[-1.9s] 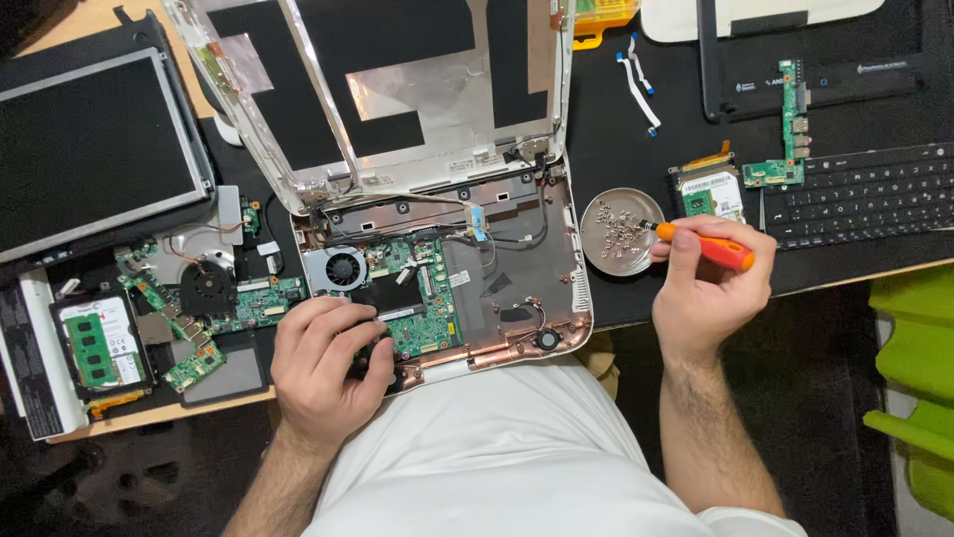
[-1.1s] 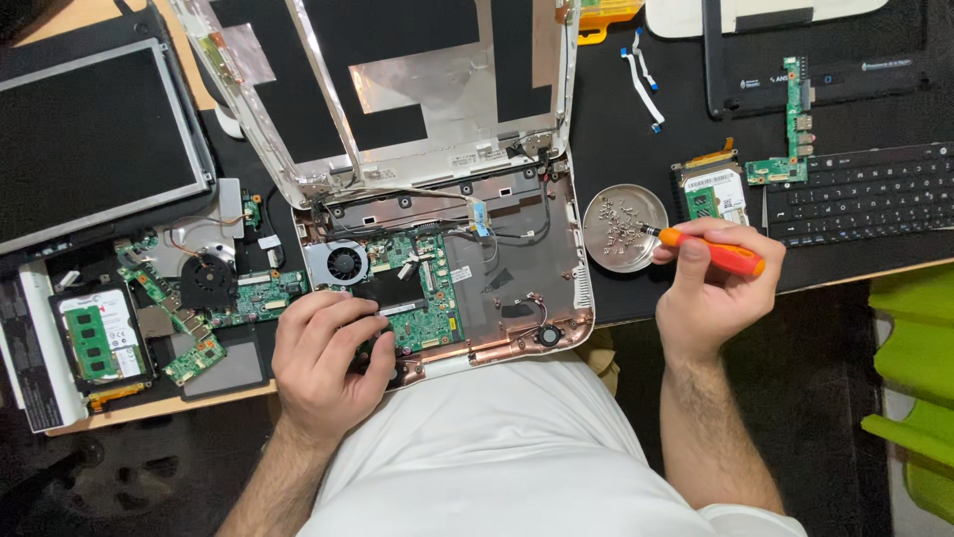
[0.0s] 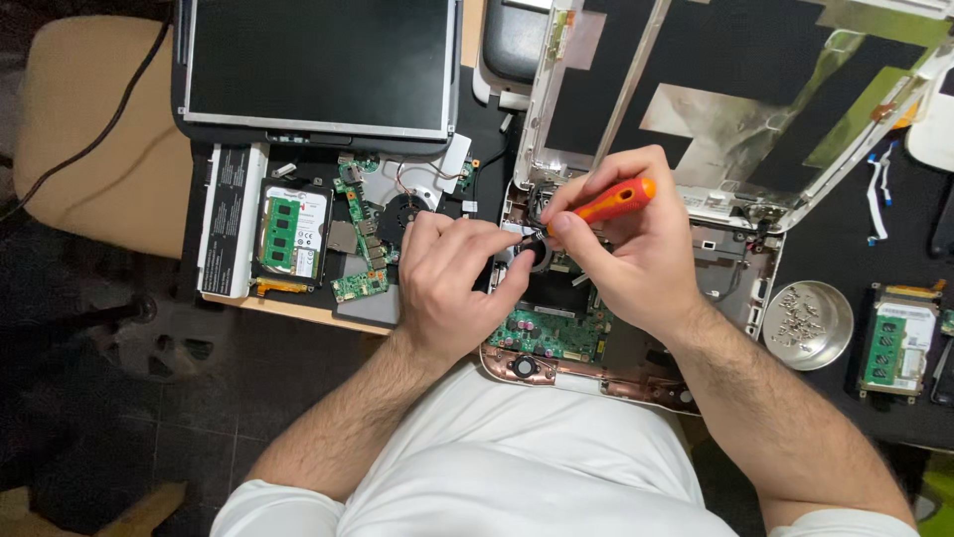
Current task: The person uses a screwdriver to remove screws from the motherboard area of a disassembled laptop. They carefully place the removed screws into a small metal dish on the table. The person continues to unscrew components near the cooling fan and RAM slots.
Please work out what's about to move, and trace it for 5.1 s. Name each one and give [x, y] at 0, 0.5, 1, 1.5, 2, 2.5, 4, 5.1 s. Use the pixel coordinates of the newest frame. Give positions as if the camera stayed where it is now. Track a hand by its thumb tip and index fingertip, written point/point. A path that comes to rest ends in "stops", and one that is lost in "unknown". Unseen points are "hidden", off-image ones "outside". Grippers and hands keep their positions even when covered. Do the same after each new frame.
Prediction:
orange and red screwdriver: [596, 209] [597, 216] [596, 222] [591, 230] [592, 208] [568, 204] [557, 214] [529, 192]
left hand: [528, 246]/[515, 241] [525, 243]/[514, 241] [524, 244]/[511, 244] [521, 244]/[508, 246] [531, 264]/[505, 249] [532, 269]/[515, 241] [533, 268]/[513, 242] [545, 299]/[517, 256]
right hand: [558, 214]/[594, 191] [560, 220]/[601, 200] [548, 231]/[598, 206] [543, 240]/[598, 216] [549, 215]/[592, 192] [533, 209]/[566, 189] [525, 214]/[548, 201] [521, 202]/[526, 170]

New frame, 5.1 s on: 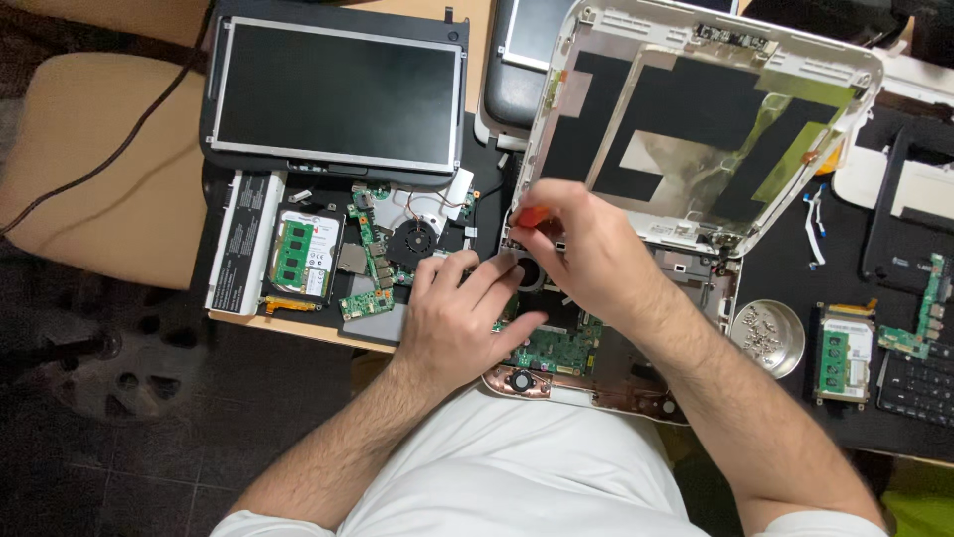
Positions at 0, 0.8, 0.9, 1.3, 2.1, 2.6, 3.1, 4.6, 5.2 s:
left hand: [544, 312]/[517, 274] [569, 371]/[531, 289] [568, 372]/[531, 289] [568, 365]/[533, 288] [566, 358]/[533, 290] stops
right hand: [521, 226]/[528, 198] [515, 235]/[523, 194] [518, 235]/[524, 193] [527, 216]/[543, 183] [521, 227]/[533, 199] [517, 230]/[514, 194] [520, 229]/[533, 196] [528, 232]/[523, 226] [541, 238]/[536, 236]

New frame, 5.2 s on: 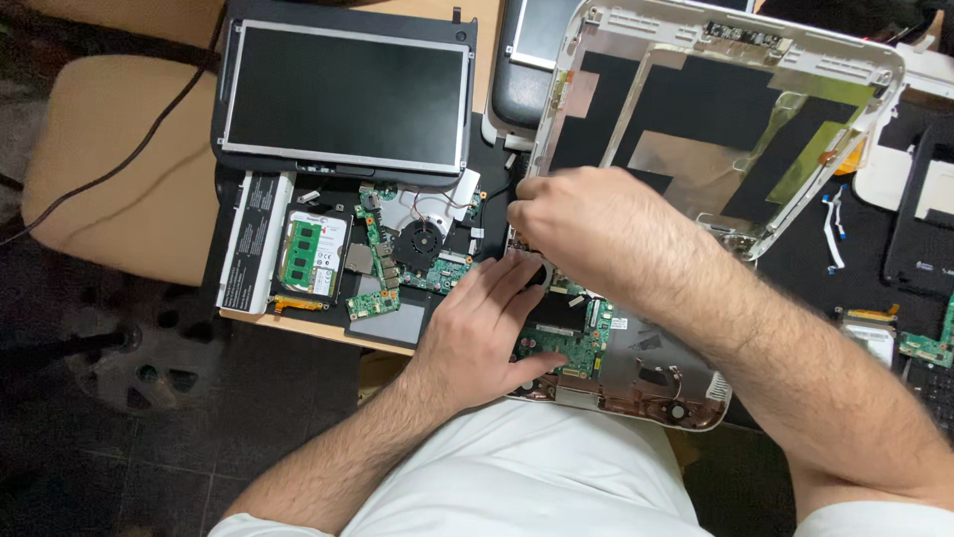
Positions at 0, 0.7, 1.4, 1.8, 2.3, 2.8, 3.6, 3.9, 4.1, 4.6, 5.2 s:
orange and red screwdriver: hidden hidden hidden [563, 253] [552, 290] [543, 291] hidden hidden hidden hidden hidden
left hand: [572, 360]/[538, 289] [576, 360]/[540, 292] [571, 359]/[538, 292] [546, 365]/[513, 321] [550, 380]/[522, 306] [545, 373]/[519, 305] [546, 366]/[521, 298] [547, 366]/[518, 304] [546, 365]/[517, 304] [545, 366]/[516, 306] [552, 371]/[522, 310]
right hand: [547, 240]/[543, 238] [529, 239]/[532, 236] [532, 233]/[537, 234] [572, 262]/[564, 248] [562, 292]/[564, 289] [559, 291]/[573, 302] [551, 300]/[557, 306] [534, 301]/[544, 313] [547, 297]/[554, 299] [543, 288]/[549, 284] [550, 295]/[545, 281]

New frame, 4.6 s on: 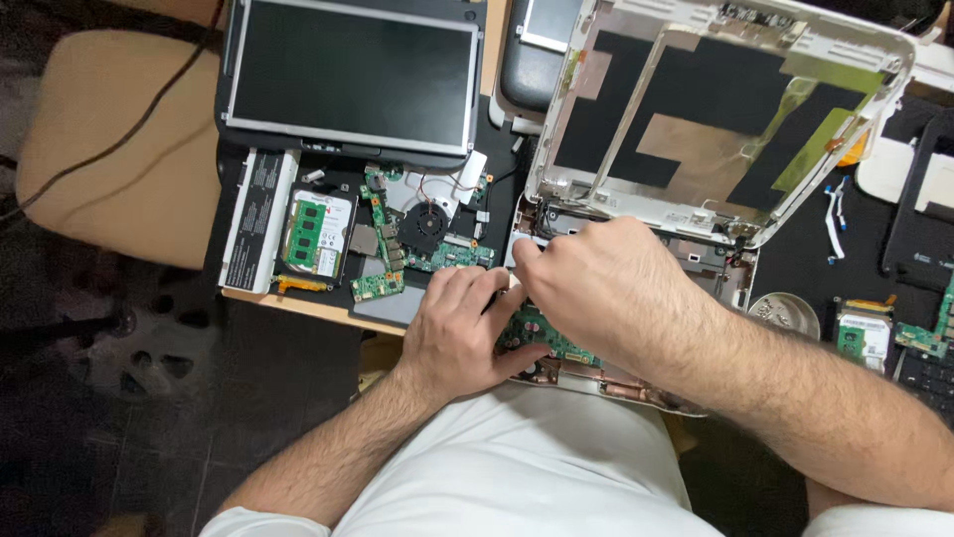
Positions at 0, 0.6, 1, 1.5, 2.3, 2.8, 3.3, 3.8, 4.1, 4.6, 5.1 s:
right hand: [548, 270]/[554, 266] [556, 276]/[551, 262] [545, 277]/[547, 276] [551, 284]/[546, 285] [544, 274]/[546, 273] [551, 274]/[554, 278] [558, 272]/[550, 274] [555, 272]/[543, 271] [541, 268]/[547, 264] [549, 265]/[555, 273] [560, 272]/[556, 277]

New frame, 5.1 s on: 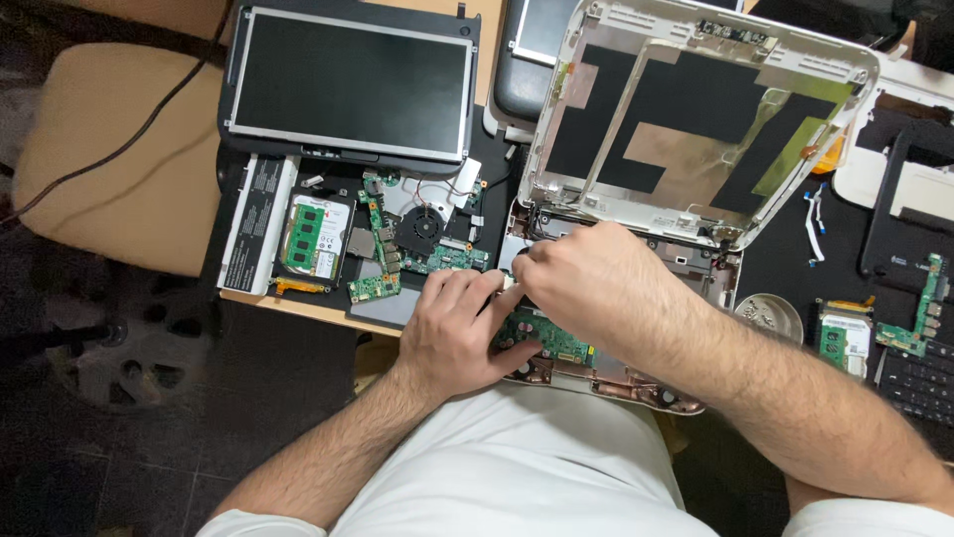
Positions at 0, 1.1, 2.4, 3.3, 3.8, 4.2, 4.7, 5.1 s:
orange and red screwdriver: hidden [552, 253] hidden hidden hidden hidden hidden [660, 251]
left hand: [548, 342]/[522, 290] [546, 356]/[521, 287] [570, 375]/[546, 275] [554, 368]/[519, 290] [557, 363]/[519, 290] [555, 362]/[512, 302] [556, 358]/[514, 307] [554, 332]/[534, 281]
right hand: [551, 275]/[548, 280] [563, 260]/[558, 252] [530, 226]/[534, 226] [552, 278]/[560, 276] [546, 275]/[550, 275] [549, 284]/[533, 280] [534, 287]/[522, 284] [633, 254]/[632, 243]

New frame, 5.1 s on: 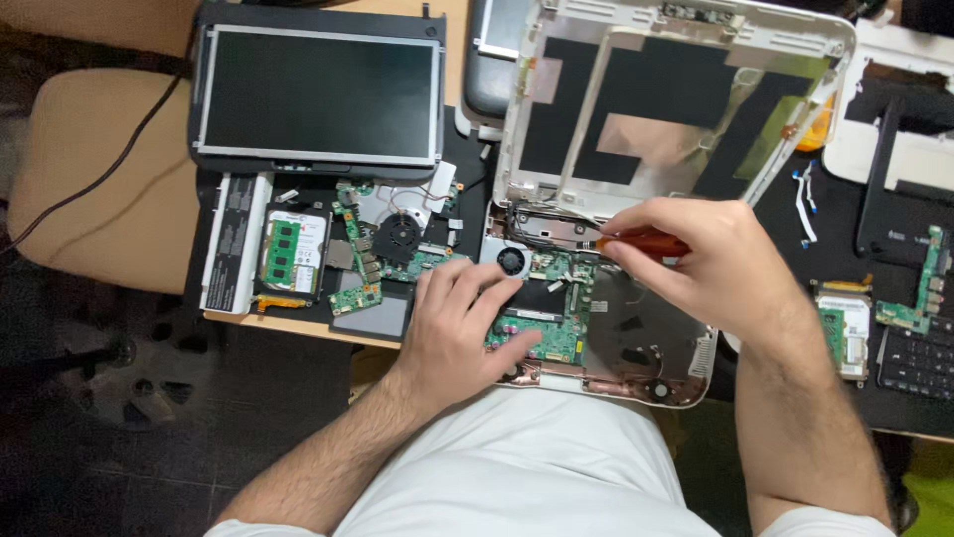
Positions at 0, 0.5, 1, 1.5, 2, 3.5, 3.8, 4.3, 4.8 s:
orange and red screwdriver: [638, 245] [620, 265] [621, 263] [581, 280] [584, 267] stops
left hand: [539, 333]/[515, 282] [533, 264]/[538, 256] [531, 264]/[539, 262] [526, 261]/[535, 249] [530, 261]/[537, 255] [538, 256]/[537, 253] [536, 256]/[537, 254] [542, 255]/[544, 256] [529, 253]/[533, 251]
right hand: [611, 249]/[610, 238] [598, 265]/[586, 256] [598, 264]/[594, 250] [570, 279]/[576, 274] [572, 266]/[586, 263] [576, 276]/[587, 267] stops

